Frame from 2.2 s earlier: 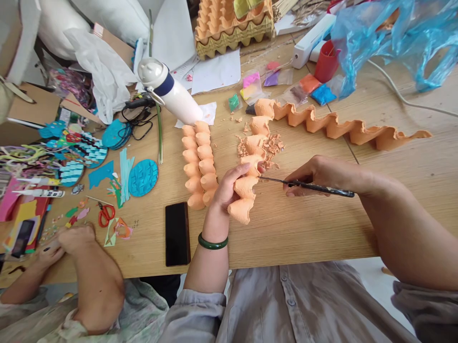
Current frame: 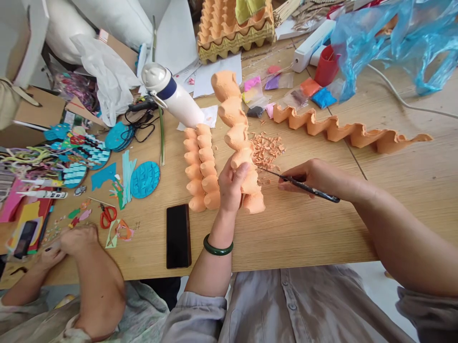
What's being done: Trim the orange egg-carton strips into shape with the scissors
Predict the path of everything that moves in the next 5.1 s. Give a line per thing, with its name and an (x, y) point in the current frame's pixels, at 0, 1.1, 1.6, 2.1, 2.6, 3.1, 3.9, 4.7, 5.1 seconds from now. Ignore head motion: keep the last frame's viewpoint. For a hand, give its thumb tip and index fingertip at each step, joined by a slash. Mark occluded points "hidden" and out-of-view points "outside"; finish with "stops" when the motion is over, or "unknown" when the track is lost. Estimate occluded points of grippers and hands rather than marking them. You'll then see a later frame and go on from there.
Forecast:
black scissors: (297, 184) (292, 187) (287, 181) (292, 178) (292, 185) (292, 186) (285, 189) (292, 175) (288, 175)
left hand: (245, 160)/(249, 155) (241, 163)/(252, 156) (243, 163)/(248, 153) (239, 157)/(250, 158) (233, 158)/(248, 156) (235, 159)/(248, 157) (230, 155)/(245, 154) (242, 157)/(251, 156) (247, 161)/(253, 152)
right hand: (277, 188)/(286, 192) (269, 174)/(273, 196) (266, 171)/(274, 190) (273, 169)/(276, 186) (267, 194)/(289, 201) (268, 197)/(293, 203) (263, 181)/(267, 196) (272, 166)/(272, 180) (265, 179)/(282, 182)

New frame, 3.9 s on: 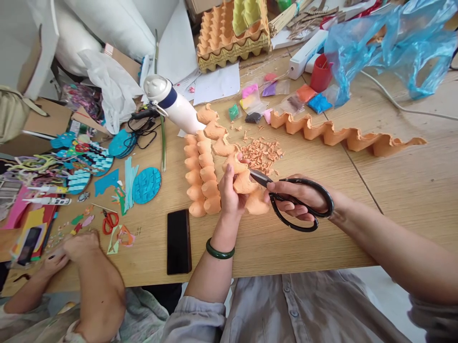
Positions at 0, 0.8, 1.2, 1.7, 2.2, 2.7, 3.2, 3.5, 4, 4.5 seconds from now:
orange egg-carton strip: (233, 162) (238, 162) (242, 159) (236, 159) (235, 161) (235, 162) (237, 165) (237, 166) (240, 167) (241, 167)
black scissors: (283, 193) (289, 179) (285, 179) (281, 180) (276, 180) (276, 181) (278, 183) (278, 185) (281, 186) (282, 183)
left hand: (228, 161)/(243, 159) (240, 163)/(249, 161) (245, 166)/(251, 157) (246, 169)/(247, 164) (253, 170)/(249, 160) (258, 170)/(250, 161) (261, 174)/(249, 158) (261, 175)/(249, 159) (267, 174)/(254, 159) (267, 175)/(252, 156)
right hand: (261, 186)/(265, 201) (268, 172)/(270, 184) (262, 183)/(280, 186) (275, 188)/(272, 171) (277, 185)/(267, 170) (274, 184)/(269, 167) (278, 184)/(273, 168) (278, 185)/(273, 170) (280, 186)/(275, 171) (282, 182)/(276, 167)

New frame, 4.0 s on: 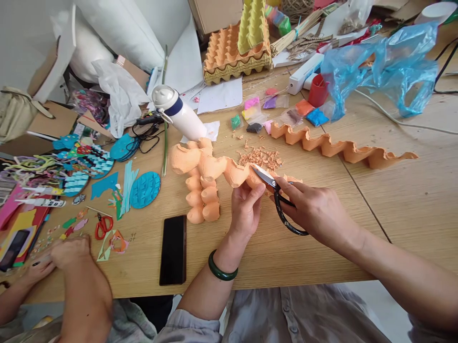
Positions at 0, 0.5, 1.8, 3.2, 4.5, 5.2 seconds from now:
orange egg-carton strip: (241, 174) (242, 175) (242, 170) (246, 171) (241, 173) (255, 184)
black scissors: (280, 194) (282, 191) (284, 189) (292, 193) (293, 186) (305, 195)
left hand: (267, 182)/(254, 167) (267, 183)/(253, 164) (244, 174)/(251, 165) (247, 177)/(255, 170) (237, 173)/(247, 176) (251, 188)/(254, 191)
right hand: (279, 195)/(274, 179) (282, 190)/(275, 176) (268, 182)/(273, 200) (273, 199)/(274, 202) (280, 199)/(277, 197) (294, 208)/(283, 204)

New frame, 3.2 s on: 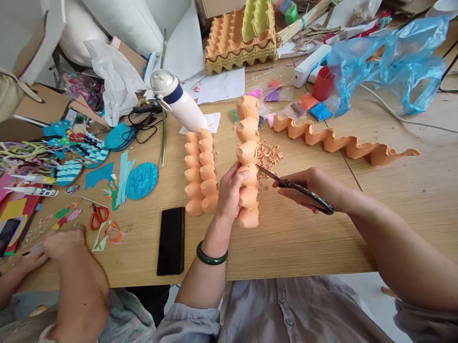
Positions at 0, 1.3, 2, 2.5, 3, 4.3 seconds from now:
orange egg-carton strip: (248, 163) (243, 165) (257, 177) (261, 181) (261, 182) (245, 171)
black scissors: (293, 187) (296, 180) (307, 189) (307, 193) (309, 194) (290, 179)
left hand: (249, 169)/(257, 162) (239, 164)/(249, 168) (252, 180)/(256, 184) (263, 186)/(258, 193) (260, 188)/(261, 191) (241, 168)/(252, 170)
right hand: (275, 192)/(275, 195) (282, 192)/(278, 191) (296, 201)/(284, 197) (295, 207)/(292, 205) (298, 207)/(293, 206) (281, 182)/(275, 177)

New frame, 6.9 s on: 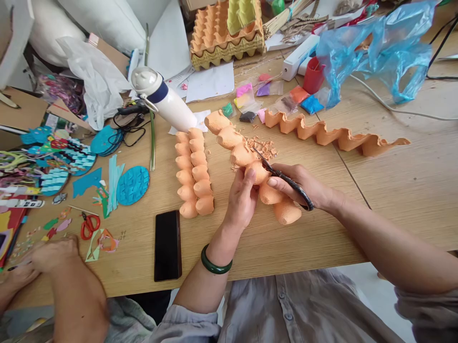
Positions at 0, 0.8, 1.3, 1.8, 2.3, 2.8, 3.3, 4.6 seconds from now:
orange egg-carton strip: (250, 165) (251, 165) (254, 167) (247, 162) (239, 160) (235, 161) (243, 168) (248, 173)
black scissors: (282, 177) (283, 177) (280, 175) (285, 172) (286, 181) (281, 176) (293, 180) (300, 183)
left hand: (251, 164)/(258, 157) (254, 164)/(259, 158) (262, 168)/(266, 164) (251, 165)/(255, 160) (243, 166)/(245, 161) (237, 162)/(243, 163) (243, 172)/(243, 172) (241, 175)/(256, 172)
right hand: (261, 185)/(272, 185) (261, 176)/(283, 187) (259, 173)/(278, 184) (262, 176)/(281, 183) (262, 188)/(274, 192) (266, 178)/(277, 183) (274, 190)/(285, 194) (286, 196)/(287, 198)

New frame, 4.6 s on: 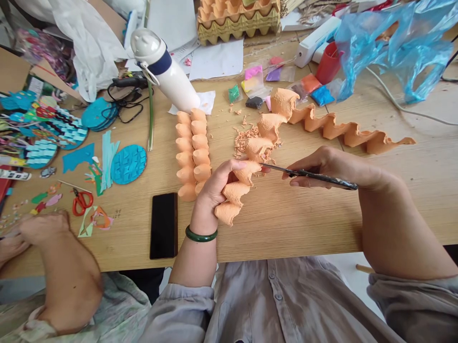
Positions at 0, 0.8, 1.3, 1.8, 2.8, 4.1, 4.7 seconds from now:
orange egg-carton strip: (253, 159) (253, 160) (253, 159) (251, 158) (247, 155) (251, 148) (247, 149)
black scissors: (305, 173) (303, 173) (302, 173) (301, 172) (288, 169) (294, 167) (290, 161)
left hand: (246, 160)/(261, 159) (247, 163)/(253, 170) (246, 162)/(252, 167) (246, 160)/(252, 162) (241, 151)/(264, 148) (254, 155)/(260, 154) (250, 153)/(255, 149)

